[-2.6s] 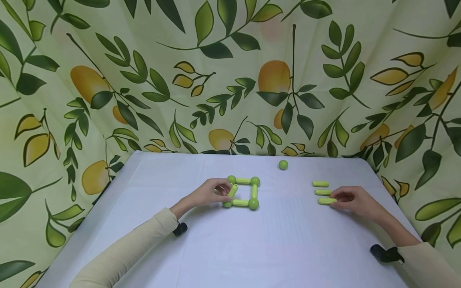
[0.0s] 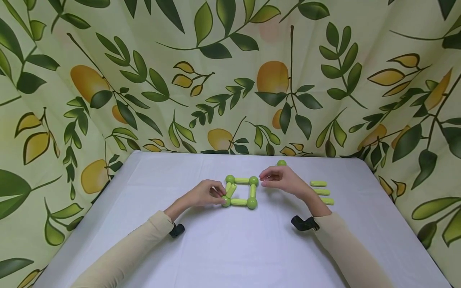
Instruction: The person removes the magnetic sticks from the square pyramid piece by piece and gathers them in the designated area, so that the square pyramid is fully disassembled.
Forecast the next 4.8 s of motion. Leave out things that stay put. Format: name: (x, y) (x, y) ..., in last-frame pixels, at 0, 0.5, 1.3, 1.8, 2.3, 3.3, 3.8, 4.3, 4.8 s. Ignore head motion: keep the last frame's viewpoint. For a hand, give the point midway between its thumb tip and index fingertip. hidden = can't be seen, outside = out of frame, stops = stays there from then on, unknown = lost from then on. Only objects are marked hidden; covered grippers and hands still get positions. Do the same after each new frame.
light green magnetic stick: (230, 190) (230, 190) (231, 191) (231, 191) (234, 184) (280, 188) (298, 186) (318, 194) (330, 208)
right hand: (264, 182) (239, 188) (232, 192) (233, 192) (238, 184) (285, 191) (304, 188) (326, 197) (339, 210)

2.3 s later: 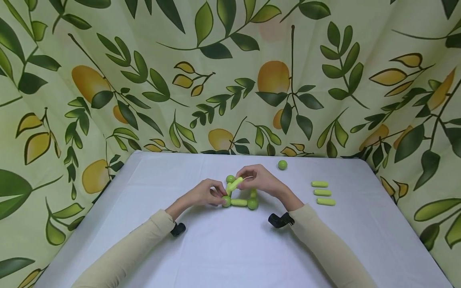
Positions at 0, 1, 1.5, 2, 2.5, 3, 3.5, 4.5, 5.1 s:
light green magnetic stick: (234, 184) (280, 189) (299, 187) (319, 195) (332, 209) (329, 212) stops
right hand: (239, 185) (286, 191) (305, 189) (327, 197) (340, 211) (337, 215) (336, 216) (324, 196) (294, 189)

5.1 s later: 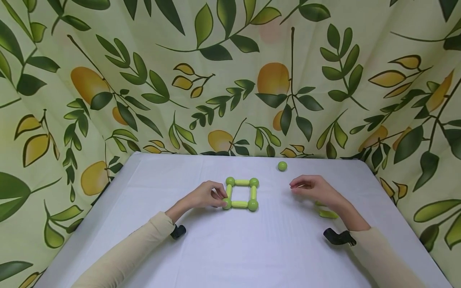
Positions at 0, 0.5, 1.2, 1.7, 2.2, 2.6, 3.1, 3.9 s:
left hand: (227, 205) (229, 200) (251, 178) (256, 181) stops
right hand: (294, 190) (274, 190) (258, 193) (257, 194) (256, 193) (256, 193) (257, 193) (261, 192)

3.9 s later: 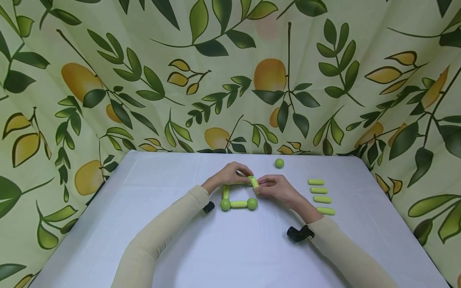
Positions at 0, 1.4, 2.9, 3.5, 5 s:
light green magnetic stick: (255, 184) (308, 187) (340, 184) (339, 184) (343, 184)
left hand: (254, 180) (252, 181) (252, 181) (252, 181) (239, 184)
right hand: (258, 189) (313, 190) (345, 185) (344, 185) (329, 173)

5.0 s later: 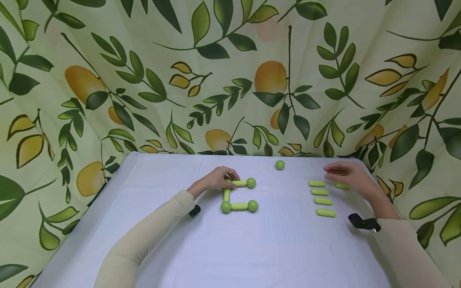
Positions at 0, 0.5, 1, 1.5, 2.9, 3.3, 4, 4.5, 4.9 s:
green magnetic ball: (251, 183) (251, 183) (251, 183) (251, 183) (259, 178) (271, 176) stops
right hand: (329, 174) (289, 181) (268, 180) (256, 181) (259, 179) (270, 177) (271, 177) (271, 177) (262, 171)

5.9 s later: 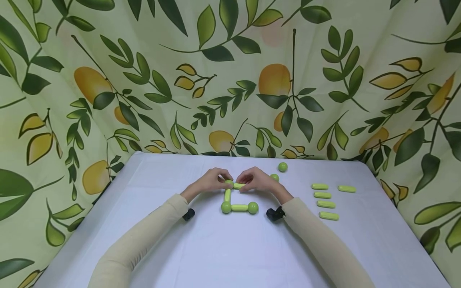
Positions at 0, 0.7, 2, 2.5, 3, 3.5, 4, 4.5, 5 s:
light green magnetic stick: (240, 186) (240, 186) (262, 176) (282, 176) (311, 184) (342, 191) (351, 197) stops
right hand: (240, 188) (241, 188) (263, 178) (284, 178) (312, 187) (345, 193) (355, 199) (353, 200) (355, 192)

